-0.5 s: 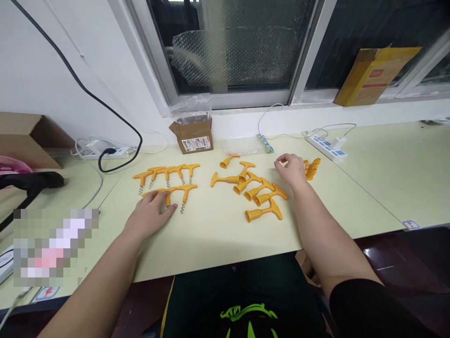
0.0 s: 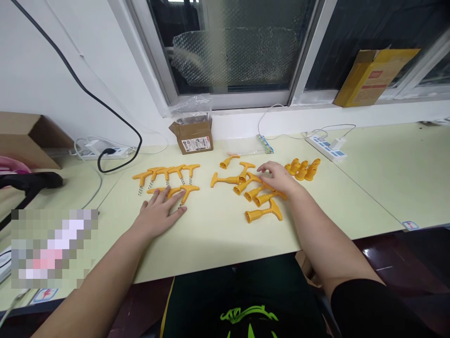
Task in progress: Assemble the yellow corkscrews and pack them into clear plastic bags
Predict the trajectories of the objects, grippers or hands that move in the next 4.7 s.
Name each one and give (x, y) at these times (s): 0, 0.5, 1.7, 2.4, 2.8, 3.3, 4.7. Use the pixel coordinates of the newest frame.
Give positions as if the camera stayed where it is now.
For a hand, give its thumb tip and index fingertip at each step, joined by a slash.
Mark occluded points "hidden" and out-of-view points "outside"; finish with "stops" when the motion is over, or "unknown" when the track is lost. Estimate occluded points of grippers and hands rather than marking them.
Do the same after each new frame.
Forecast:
yellow T-handle corkscrew: (217, 179) (217, 179) (219, 181) (224, 173) (223, 172) (223, 171) (135, 199)
yellow corkscrew sheath: (232, 180) (232, 180) (232, 178) (240, 173) (239, 173) (244, 180) (307, 177)
left hand: (185, 206)/(183, 191) (186, 213)/(190, 197) (184, 201)/(184, 191) (228, 177)/(225, 179) (228, 177)/(225, 184) (222, 173)/(223, 178) (138, 205)/(123, 199)
right hand: (260, 176)/(258, 173) (235, 190)/(231, 181) (237, 182)/(230, 182) (247, 172)/(249, 171) (247, 174)/(249, 172) (242, 184)/(240, 176) (301, 178)/(304, 176)

